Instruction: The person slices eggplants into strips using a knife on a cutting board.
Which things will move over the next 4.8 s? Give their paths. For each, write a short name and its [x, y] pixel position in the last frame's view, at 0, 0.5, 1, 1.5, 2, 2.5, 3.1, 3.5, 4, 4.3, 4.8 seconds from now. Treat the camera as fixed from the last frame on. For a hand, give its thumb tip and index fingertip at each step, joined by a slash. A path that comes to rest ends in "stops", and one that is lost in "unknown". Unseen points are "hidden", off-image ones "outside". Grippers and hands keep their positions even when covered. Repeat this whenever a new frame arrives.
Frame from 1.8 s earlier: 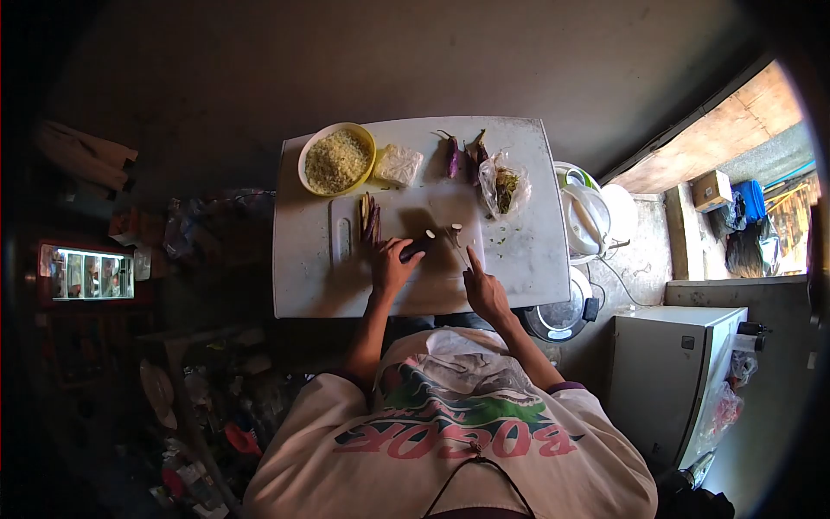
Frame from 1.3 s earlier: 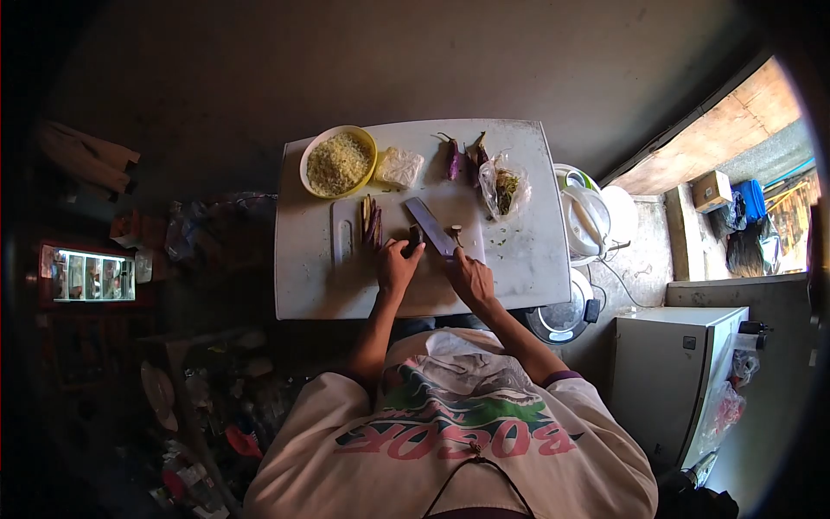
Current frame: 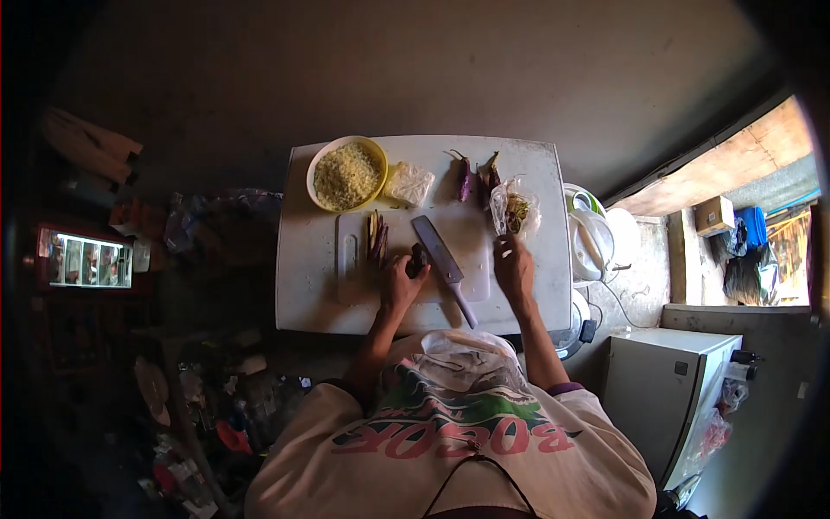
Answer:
kitchen knife with pale handle: [447, 267] [446, 256] [437, 280] [426, 280] [425, 280] [423, 276] [422, 271] [424, 277] [418, 263] [415, 256] [414, 256]
left hand: [428, 266]/[411, 257] [416, 262]/[403, 257] [418, 262]/[407, 261] [418, 266]/[405, 260] [416, 267]/[411, 265] [415, 265]/[411, 266] [411, 268]/[408, 269] [408, 272]/[405, 260] [413, 267]/[409, 266] stops
right hand: [499, 244]/[501, 239] [457, 291]/[463, 277] [449, 308]/[457, 275] [439, 324]/[438, 289] [437, 324]/[436, 287] [433, 316]/[434, 282] [429, 312]/[429, 276] [431, 322]/[433, 282] [427, 304]/[427, 270] [424, 292]/[423, 257] [422, 290]/[421, 257]

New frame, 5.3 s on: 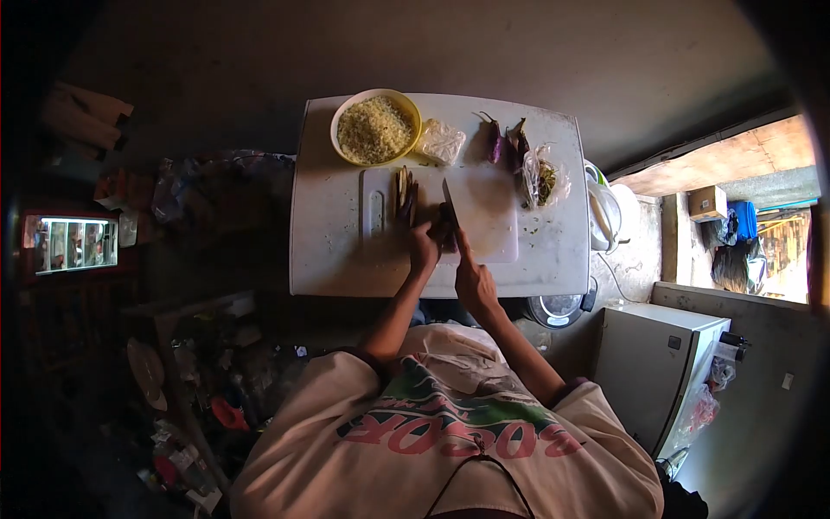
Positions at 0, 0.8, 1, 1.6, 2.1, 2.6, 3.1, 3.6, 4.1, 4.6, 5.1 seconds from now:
right hand: [466, 264]/[465, 229] [461, 246]/[461, 212] [465, 271]/[464, 236] [463, 262]/[463, 227] [465, 270]/[465, 235] [463, 268]/[464, 230] [458, 252]/[460, 217] [461, 280]/[467, 244] [458, 260]/[463, 228] [465, 269]/[472, 237] [476, 270]/[480, 240]

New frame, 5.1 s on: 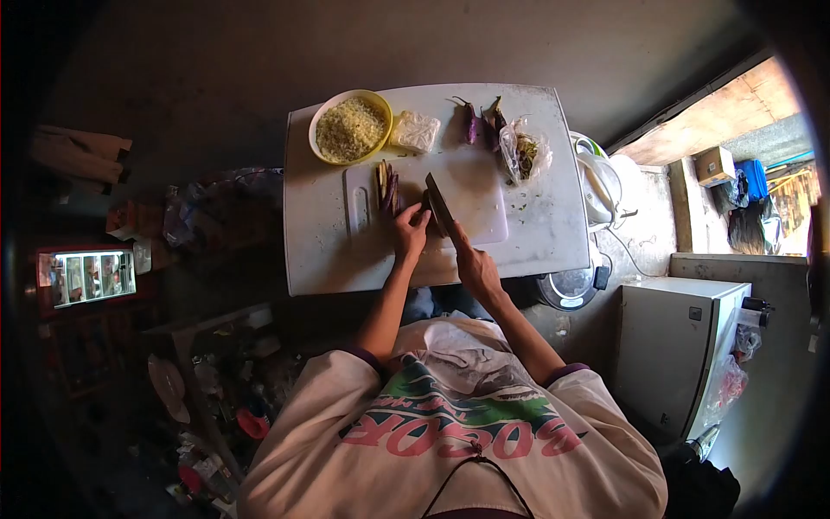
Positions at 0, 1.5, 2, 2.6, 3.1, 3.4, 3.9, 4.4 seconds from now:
kitchen knife with pale handle: [445, 217] [441, 217] [443, 211] [464, 222] [455, 219] [443, 198] [464, 215] [471, 214]
left hand: [428, 210]/[418, 201] [432, 214]/[419, 207] [435, 211]/[419, 205] [435, 210]/[420, 198] [441, 208]/[423, 198] [440, 210]/[421, 196] [434, 208]/[420, 197] [446, 212]/[426, 193]
right hand: [462, 252]/[462, 220] [458, 254]/[455, 223] [466, 250]/[457, 217] [486, 261]/[480, 227] [474, 259]/[467, 225] [463, 236]/[457, 203] [485, 252]/[480, 219] [489, 252]/[486, 220]

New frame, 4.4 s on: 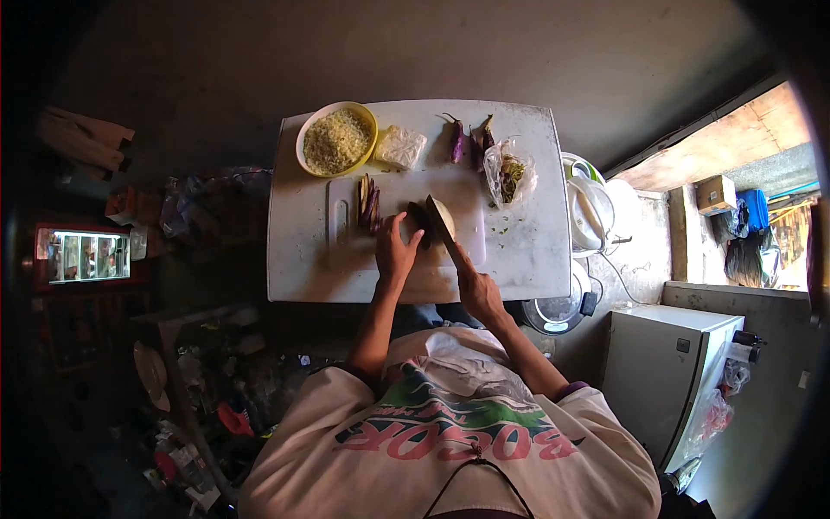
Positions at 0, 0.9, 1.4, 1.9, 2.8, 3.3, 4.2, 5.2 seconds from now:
kitchen knife with pale handle: [446, 236] [439, 237] [437, 238] [440, 237] [432, 236] [432, 234] [428, 230] [419, 215]
left hand: [422, 231]/[404, 211] [420, 243]/[414, 211] [420, 242]/[415, 209] [421, 243]/[419, 211] [424, 239]/[413, 219] [429, 244]/[414, 217] [426, 238]/[414, 226] [426, 240]/[419, 223]
right hand: [462, 276]/[461, 243] [451, 278]/[449, 244] [447, 276]/[447, 243] [449, 276]/[451, 242] [445, 276]/[444, 243] [444, 275]/[443, 242] [440, 267]/[439, 234] [432, 249]/[430, 219]

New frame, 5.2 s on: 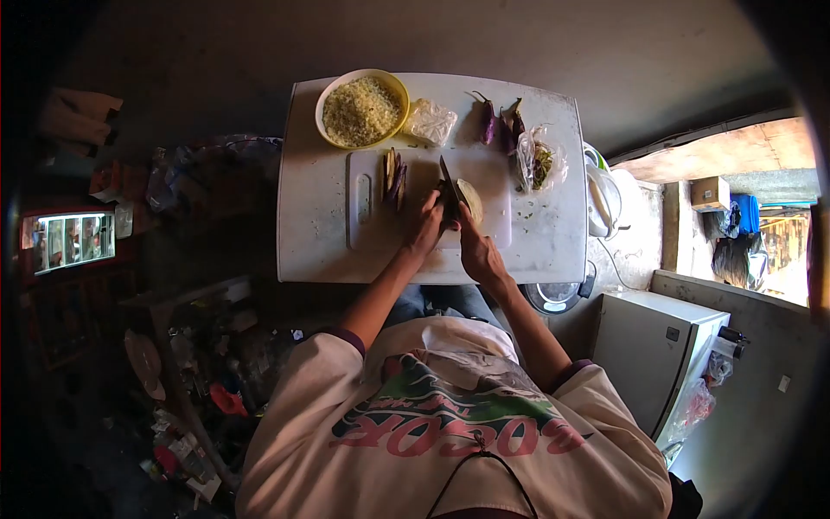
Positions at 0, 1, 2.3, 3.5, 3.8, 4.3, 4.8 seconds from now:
kitchen knife with pale handle: [455, 197] [458, 208] [462, 223] [461, 218] stops
left hand: [455, 221]/[448, 204] [441, 211]/[444, 205] [439, 213]/[446, 202] [459, 228]/[439, 194] stops
right hand: [466, 233]/[467, 202] [469, 249]/[470, 218] [470, 260]/[471, 229] [473, 258]/[475, 223] stops

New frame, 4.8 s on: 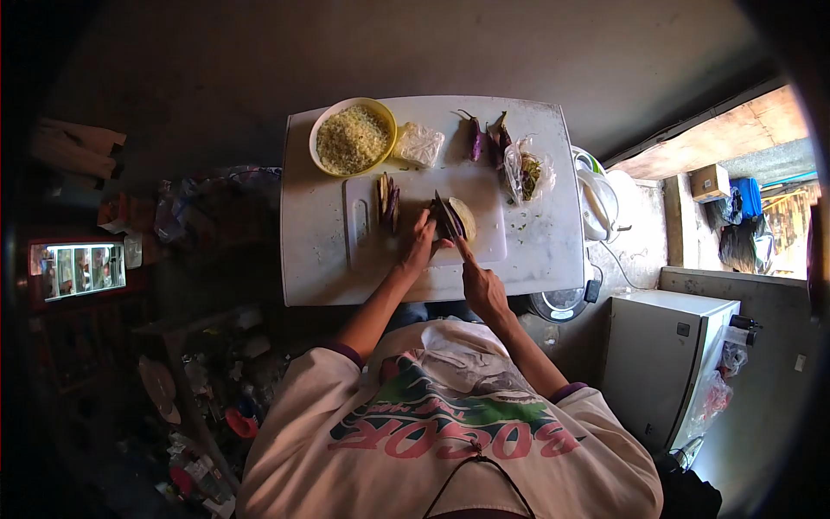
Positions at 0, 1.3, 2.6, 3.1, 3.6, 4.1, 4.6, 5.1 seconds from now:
kitchen knife with pale handle: [454, 232] [447, 213] [450, 223] [448, 210] [450, 221] [455, 234] stops
left hand: [455, 247]/[437, 217] [447, 241]/[431, 222] [430, 225]/[434, 222] [432, 224]/[436, 221] [429, 222]/[436, 215] [429, 226]/[438, 217] [430, 226]/[437, 214] [430, 233]/[437, 216]
right hand: [467, 269]/[466, 238] [459, 249]/[456, 219] [461, 262]/[462, 231] [460, 246]/[461, 215] [461, 258]/[461, 228] [464, 276]/[466, 243] stops

